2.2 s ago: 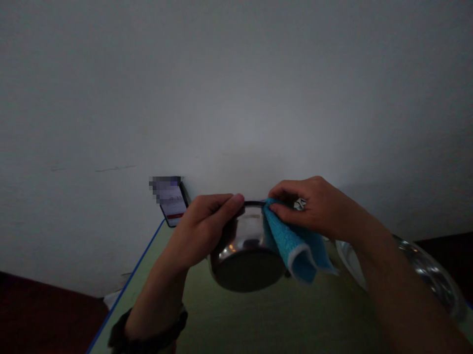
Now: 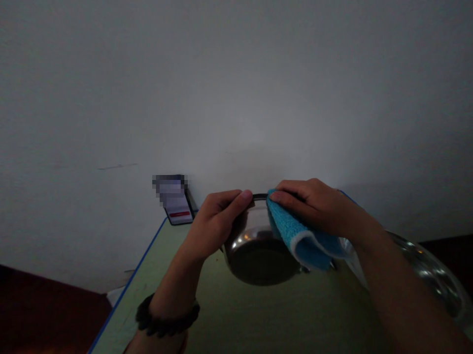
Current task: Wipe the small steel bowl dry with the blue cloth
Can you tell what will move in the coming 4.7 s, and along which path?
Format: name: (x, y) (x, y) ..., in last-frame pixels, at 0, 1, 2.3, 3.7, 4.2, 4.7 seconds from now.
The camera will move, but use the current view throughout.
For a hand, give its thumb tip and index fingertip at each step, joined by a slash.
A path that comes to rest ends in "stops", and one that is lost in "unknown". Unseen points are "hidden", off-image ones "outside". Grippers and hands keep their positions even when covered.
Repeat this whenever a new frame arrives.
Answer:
small steel bowl: (260, 241) (262, 235) hidden (256, 191) (256, 232) (259, 207)
blue cloth: (303, 234) (307, 231) (316, 203) (310, 201) (294, 218) (310, 199)
right hand: (273, 196)/(278, 209) (280, 194)/(285, 208) (293, 167)/(296, 190) (299, 162)/(273, 180) (271, 179)/(281, 200) (284, 165)/(282, 186)

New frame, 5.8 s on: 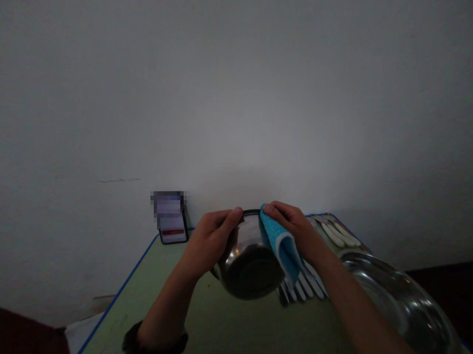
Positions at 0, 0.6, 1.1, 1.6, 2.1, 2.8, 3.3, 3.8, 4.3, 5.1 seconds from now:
small steel bowl: (249, 255) (255, 243) (253, 237) (251, 231) (254, 246) (252, 233) (257, 250) (259, 224) (250, 215) (241, 230)
blue cloth: (282, 243) (298, 231) (294, 231) (290, 231) (286, 231) (280, 223) (294, 236) hidden hidden (260, 216)
left hand: (244, 209)/(236, 235) (232, 205)/(237, 222) unknown
right hand: (265, 206)/(267, 222) (279, 197)/(281, 212) unknown

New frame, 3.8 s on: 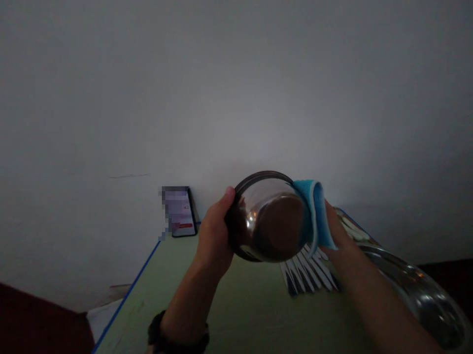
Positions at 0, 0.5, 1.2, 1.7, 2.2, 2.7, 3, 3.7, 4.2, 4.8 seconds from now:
small steel bowl: (268, 216) (261, 207) (251, 222) (259, 222) (258, 230) (260, 221) (248, 215) (240, 208) (245, 204) (262, 204)
blue cloth: hidden hidden (270, 207) (275, 210) (270, 210) (279, 205) (275, 202) (268, 207) (267, 205) (277, 198)
left hand: (234, 189)/(243, 202) (239, 193)/(248, 220) (235, 189)/(244, 198) (246, 197)/(250, 219) (229, 191)/(255, 213) (234, 193)/(243, 212) (221, 192)/(239, 191) (218, 197)/(234, 184) (228, 193)/(248, 183) (249, 198)/(255, 238)

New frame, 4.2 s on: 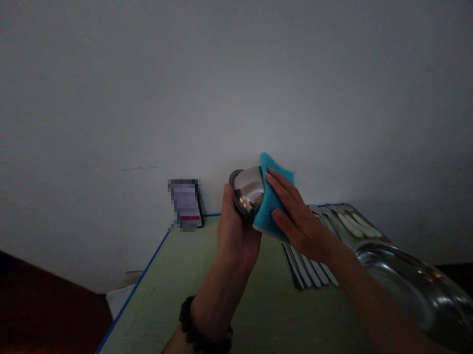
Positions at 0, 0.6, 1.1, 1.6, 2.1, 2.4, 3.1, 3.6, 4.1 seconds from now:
small steel bowl: (251, 196) (269, 195) (281, 203) (262, 202) (279, 215) (274, 218) (270, 212) (261, 201) (268, 205)
blue cloth: (273, 197) (285, 188) (305, 192) (289, 194) (293, 198) (287, 200) (286, 202) (276, 201) (282, 203)
left hand: (234, 184)/(254, 175) (255, 187)/(261, 229) (260, 188)/(261, 232) (232, 179)/(253, 189) (269, 187)/(271, 227) (268, 188)/(260, 228) (264, 187)/(259, 226) (260, 186)/(252, 219) (255, 181)/(252, 222)
right hand: (271, 217)/(267, 177) (267, 209)/(277, 175) (307, 175)/(298, 181) (283, 197)/(291, 166) (298, 189)/(287, 171) (286, 202)/(277, 181) (295, 204)/(275, 186) (267, 213)/(267, 180) (286, 203)/(277, 181)

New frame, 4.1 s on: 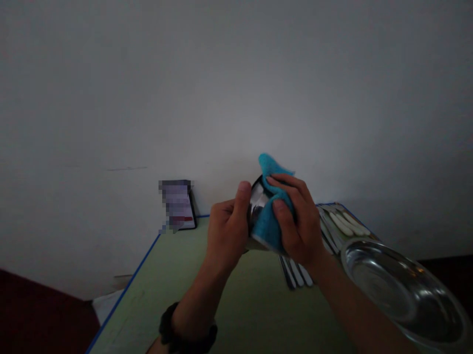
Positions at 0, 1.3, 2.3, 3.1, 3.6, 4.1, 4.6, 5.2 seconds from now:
small steel bowl: (259, 207) (255, 218) (259, 209) (250, 221) (249, 202) (252, 203) (262, 202) (258, 208)
blue cloth: (273, 205) (282, 206) (286, 199) (277, 199) (280, 187) (283, 189) (280, 184) (277, 186)
left hand: (247, 184)/(244, 224) (250, 187)/(253, 212) (244, 181)/(247, 212) (232, 188)/(236, 201) (207, 178)/(230, 184) (215, 180)/(229, 188) (256, 208)/(266, 204) (250, 225)/(257, 205)
right hand: (277, 205)/(269, 183) (280, 203)/(269, 189) (286, 193)/(274, 177) (281, 197)/(269, 179) (289, 191)/(281, 165) (289, 188)/(277, 168) (285, 197)/(274, 174) (281, 200)/(268, 178)

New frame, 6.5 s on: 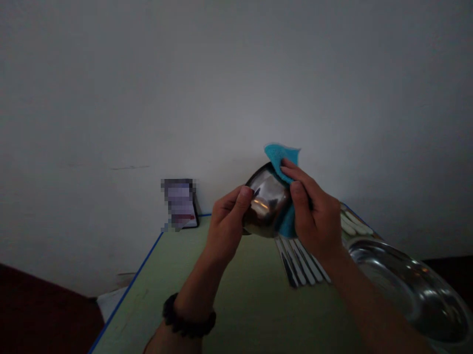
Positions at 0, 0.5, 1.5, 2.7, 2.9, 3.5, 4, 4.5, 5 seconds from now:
small steel bowl: (268, 201) (263, 209) (260, 207) (261, 195) (260, 196) (256, 200) (259, 195) (254, 202) (257, 201)
blue cloth: (286, 182) (276, 182) (279, 183) (290, 190) (281, 191) (279, 197) (281, 198) (276, 192) (276, 192)
left hand: (251, 190)/(259, 207) (254, 187)/(252, 203) (244, 182)/(254, 197) (232, 178)/(243, 201) unknown
right hand: (295, 189)/(284, 168) (283, 197)/(269, 179) (284, 199)/(271, 180) (299, 188)/(278, 166) (286, 194)/(275, 166) (282, 198)/(275, 168) (288, 195)/(284, 165) (272, 204)/(264, 175) (269, 208)/(266, 174)

